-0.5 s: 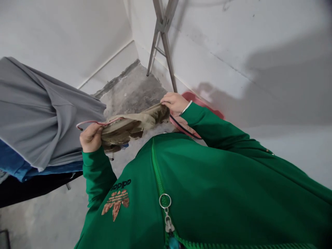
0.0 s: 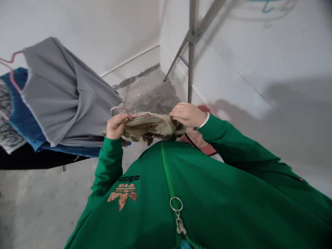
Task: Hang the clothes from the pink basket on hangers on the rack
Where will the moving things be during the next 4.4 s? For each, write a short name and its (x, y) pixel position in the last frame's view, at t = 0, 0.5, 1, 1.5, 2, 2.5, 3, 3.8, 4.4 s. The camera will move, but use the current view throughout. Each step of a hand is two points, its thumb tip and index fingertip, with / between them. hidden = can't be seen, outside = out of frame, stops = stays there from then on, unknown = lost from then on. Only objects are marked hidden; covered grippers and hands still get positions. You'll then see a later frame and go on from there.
khaki shirt: (150, 127) (144, 124) (151, 122) (155, 125) (153, 129) (145, 127) (141, 126) (116, 111) (94, 118)
pink hanger: (130, 116) (143, 101) (147, 100) (161, 97) (149, 100) (137, 97) (136, 101) (35, 13) (8, 53)
left hand: (127, 118)/(130, 117) (113, 121)/(113, 108) (128, 118)/(119, 109) (105, 125)/(107, 127) (134, 121)/(129, 109) (114, 113)/(114, 110) (110, 116)/(115, 109) (134, 141)/(136, 136) (130, 146)/(133, 144)
right hand: (171, 119)/(168, 118) (166, 106)/(164, 107) (172, 108)/(170, 110) (186, 105)/(183, 106) (175, 105)/(172, 107) (182, 103)/(177, 103) (178, 113)/(180, 116) (115, 79)/(119, 84) (73, 91)/(79, 96)

